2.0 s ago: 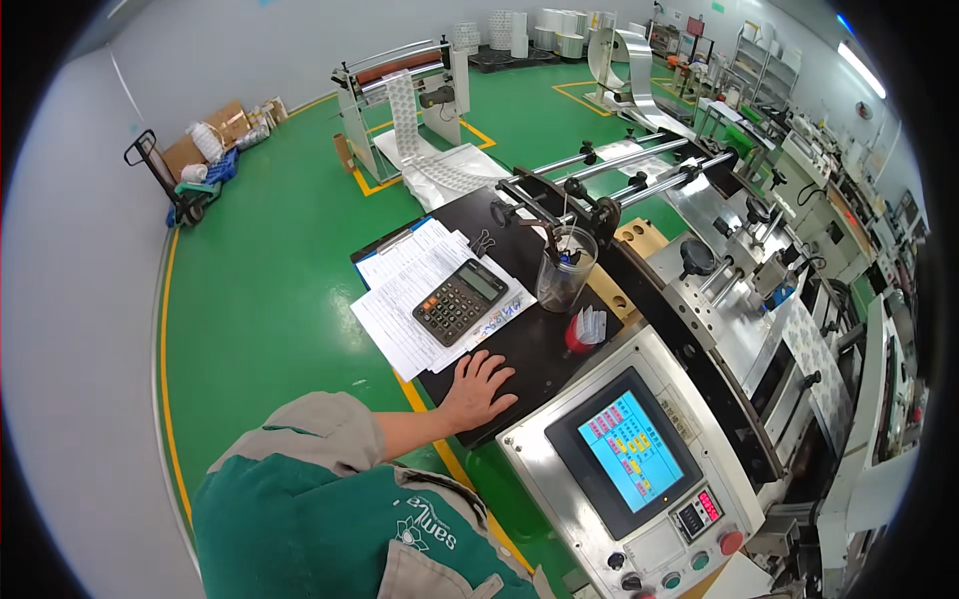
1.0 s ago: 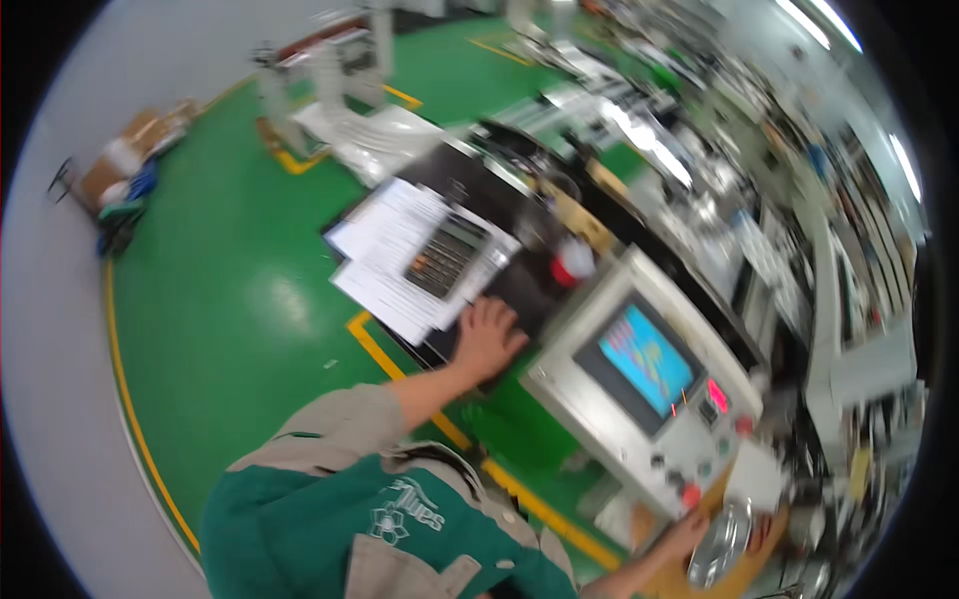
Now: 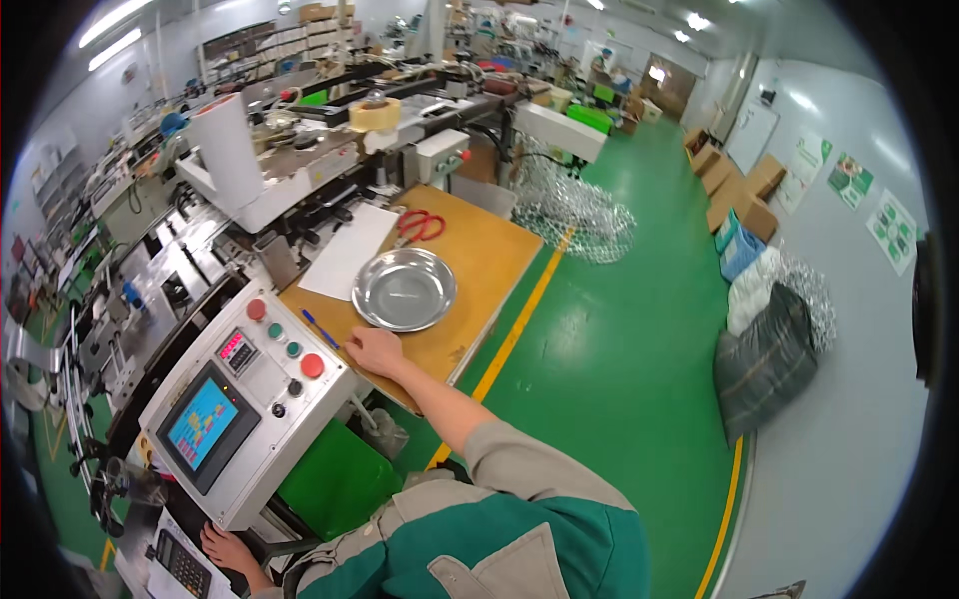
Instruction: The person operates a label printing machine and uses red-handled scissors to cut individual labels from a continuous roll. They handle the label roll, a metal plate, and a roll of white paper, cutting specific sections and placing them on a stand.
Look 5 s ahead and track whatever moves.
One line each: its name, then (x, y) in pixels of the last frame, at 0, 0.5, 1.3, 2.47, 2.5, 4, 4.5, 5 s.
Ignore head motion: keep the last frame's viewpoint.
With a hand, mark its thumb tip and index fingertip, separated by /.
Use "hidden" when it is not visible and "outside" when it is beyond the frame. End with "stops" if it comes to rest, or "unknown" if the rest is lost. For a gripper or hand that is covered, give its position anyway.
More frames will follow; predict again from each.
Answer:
left hand: (215, 526)/(206, 526) (215, 536)/(203, 532) (221, 537)/(209, 535) (275, 460)/(282, 430) (320, 426)/(333, 399) (521, 237)/(501, 220) (502, 232)/(482, 222) (498, 234)/(468, 228)
right hand: (348, 343)/(355, 343) (351, 356)/(354, 355) (352, 349)/(356, 349) (353, 368)/(352, 369) (356, 378)/(355, 380) (590, 150)/(583, 142) (545, 120)/(539, 116) (455, 129)/(451, 126)

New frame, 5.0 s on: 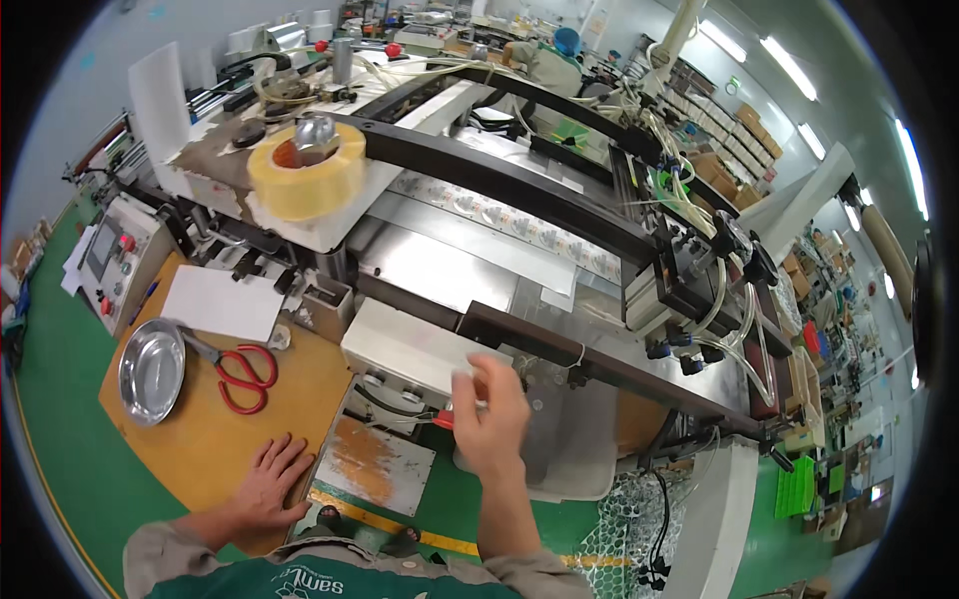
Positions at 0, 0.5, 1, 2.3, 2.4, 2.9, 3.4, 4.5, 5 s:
left hand: (309, 509)/(308, 459) (304, 513)/(305, 469) (308, 512)/(309, 466) (309, 506)/(311, 459) (311, 505)/(312, 457) (307, 496)/(309, 451) (306, 537)/(304, 500) (227, 528)/(237, 508) (224, 511)/(241, 504)
right hand: (462, 378)/(471, 363) (443, 357)/(449, 358) (443, 358)/(449, 358) (447, 346)/(454, 349) (450, 345)/(456, 349) (442, 341)/(452, 347) (446, 368)/(460, 344) (437, 388)/(471, 349) (282, 395)/(302, 364)

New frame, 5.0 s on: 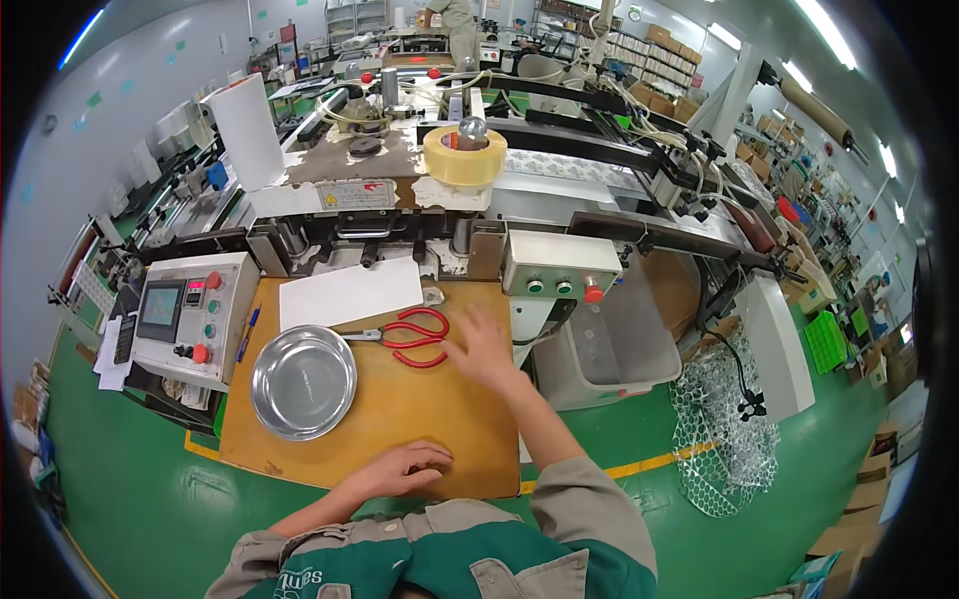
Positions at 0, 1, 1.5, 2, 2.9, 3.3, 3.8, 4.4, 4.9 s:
left hand: (439, 477)/(448, 464) (352, 471)/(353, 457) (355, 462)/(359, 457) (358, 462)/(361, 457) (343, 460)/(344, 453) (342, 458)/(344, 451) (345, 458)/(346, 451) (347, 460)/(348, 453) (355, 456)/(356, 449)
right hand: (447, 346)/(456, 313) (425, 361)/(432, 338) (442, 355)/(442, 334) (434, 351)/(436, 336) (427, 358)/(430, 338) (427, 358)/(430, 339) (432, 357)/(434, 338) (437, 353)/(436, 336) (449, 347)/(449, 338)

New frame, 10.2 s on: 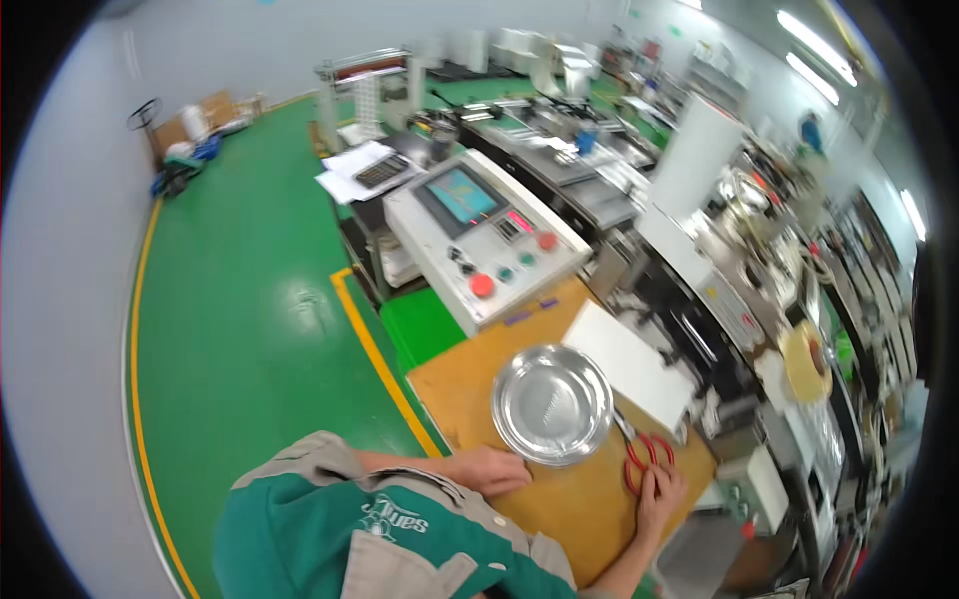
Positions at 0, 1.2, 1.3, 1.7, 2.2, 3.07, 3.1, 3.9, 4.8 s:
left hand: (519, 486)/(527, 482) (530, 442)/(544, 432) (424, 488)/(465, 361) outside outside (457, 252)/(457, 249) stops

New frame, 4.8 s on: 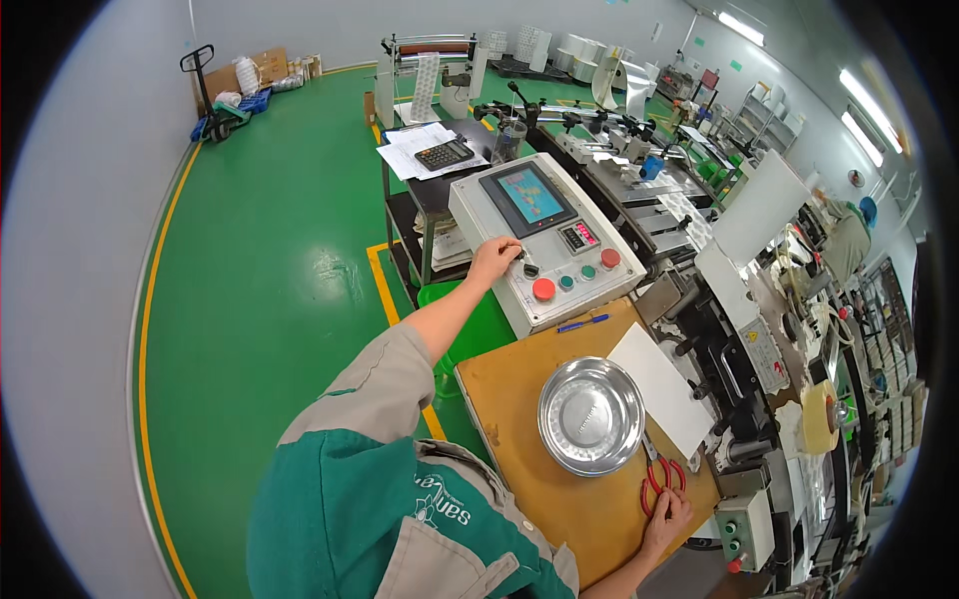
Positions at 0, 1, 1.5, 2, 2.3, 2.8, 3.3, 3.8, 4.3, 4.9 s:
left hand: (517, 249)/(518, 246) (517, 249)/(518, 248) (517, 249)/(515, 249) (517, 249)/(515, 248) (516, 243)/(513, 238) (551, 337)/(550, 290) (539, 323)/(546, 287) (532, 317)/(544, 287) (581, 397)/(596, 367) (565, 435)/(575, 414)
right hand: (664, 497)/(666, 493) (665, 497)/(667, 491) (664, 497)/(666, 492) (665, 497)/(667, 492) (663, 496)/(665, 491) (660, 497)/(664, 493) (656, 493)/(658, 491) (654, 493)/(658, 491) (671, 422)/(703, 429) (668, 415)/(700, 420)

